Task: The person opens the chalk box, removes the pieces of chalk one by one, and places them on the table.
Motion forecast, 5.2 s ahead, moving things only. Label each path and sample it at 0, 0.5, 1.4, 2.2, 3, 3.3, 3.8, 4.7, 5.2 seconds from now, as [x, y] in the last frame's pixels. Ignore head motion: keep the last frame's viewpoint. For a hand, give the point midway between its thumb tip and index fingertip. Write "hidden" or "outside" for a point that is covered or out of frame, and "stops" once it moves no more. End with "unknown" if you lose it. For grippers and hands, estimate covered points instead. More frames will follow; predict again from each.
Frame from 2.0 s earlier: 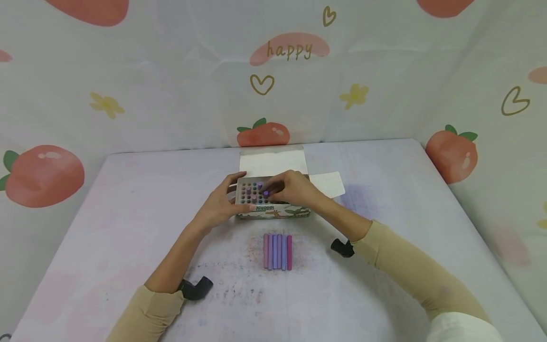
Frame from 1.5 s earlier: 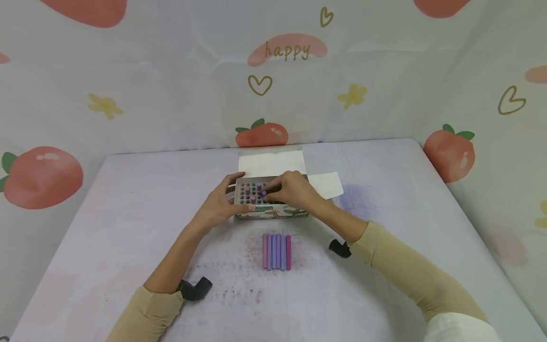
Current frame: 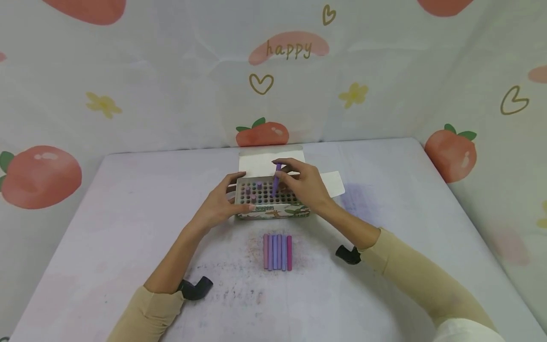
dark purple chalk stick: [276, 180] [287, 187] [297, 202] [299, 228] [299, 245] [297, 249] stops
right hand: [272, 169] [282, 175] [293, 194] [296, 217] [295, 236] [293, 240] [293, 240] [286, 219] [275, 200]

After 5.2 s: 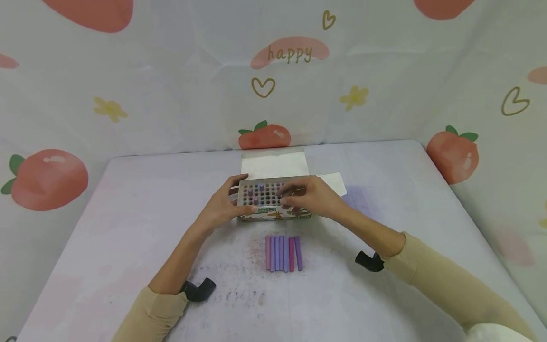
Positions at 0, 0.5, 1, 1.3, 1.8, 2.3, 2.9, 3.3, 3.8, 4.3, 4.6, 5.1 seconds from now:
lavender chalk stick: [261, 188] [261, 188] [261, 188] [261, 188] [261, 187] [261, 188] [263, 183] [265, 181] [273, 185] [289, 191] [296, 198] [302, 210]
right hand: [277, 201] [269, 188] [262, 185] [260, 186] [258, 188] [258, 189] [258, 181] [262, 175] [270, 175] [284, 181] [291, 187] [297, 199]

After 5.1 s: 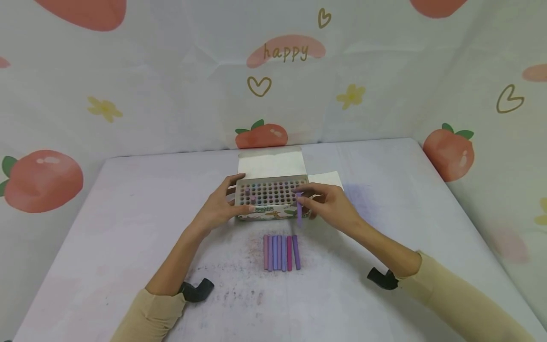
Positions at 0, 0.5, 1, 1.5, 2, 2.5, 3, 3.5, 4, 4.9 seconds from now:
lavender chalk stick: [299, 209] [304, 220] [305, 236] [304, 248] stops
right hand: [294, 198] [299, 209] [299, 224] [299, 236] [298, 238] [298, 234] [293, 222] [281, 205] [272, 193] [254, 194]

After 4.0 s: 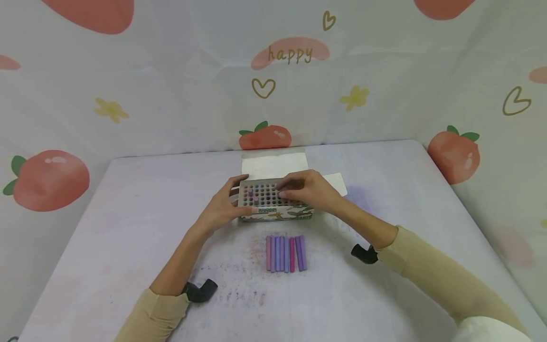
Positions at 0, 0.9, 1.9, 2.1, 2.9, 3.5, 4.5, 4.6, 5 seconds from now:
pink chalk stick: [256, 201] [256, 201] [257, 201] [256, 198] [259, 193] [267, 189] [295, 210] [297, 213] [305, 226]
right hand: [275, 194] [258, 195] [254, 204] [253, 202] [254, 189] [264, 179] [289, 197] [291, 200] [299, 212]

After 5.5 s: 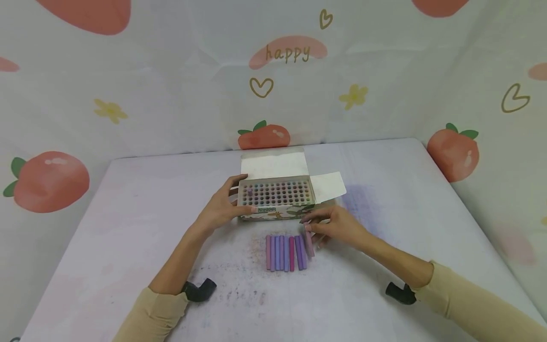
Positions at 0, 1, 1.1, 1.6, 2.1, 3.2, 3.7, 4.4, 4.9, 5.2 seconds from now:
pink chalk stick: [309, 240] [309, 252] stops
right hand: [302, 227] [305, 238] [305, 238] [299, 230] [286, 219] [258, 192] [249, 192] [246, 194] [246, 186] [246, 182]

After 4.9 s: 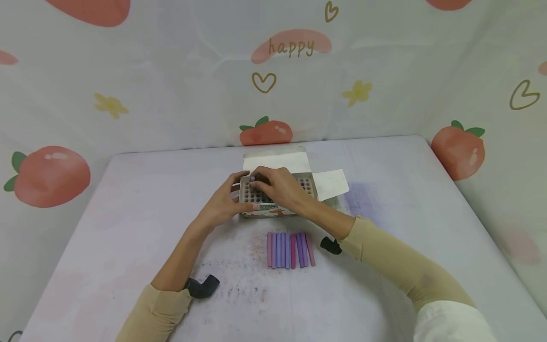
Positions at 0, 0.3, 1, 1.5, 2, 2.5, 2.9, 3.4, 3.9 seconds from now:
mauve chalk stick: [252, 183] [253, 182] [262, 180] [265, 193] [266, 213] [266, 232] [265, 242] [264, 246] [265, 249]
right hand: [248, 183] [247, 179] [259, 171] [263, 181] [263, 200] [261, 220] [260, 227] [259, 232] [262, 233]

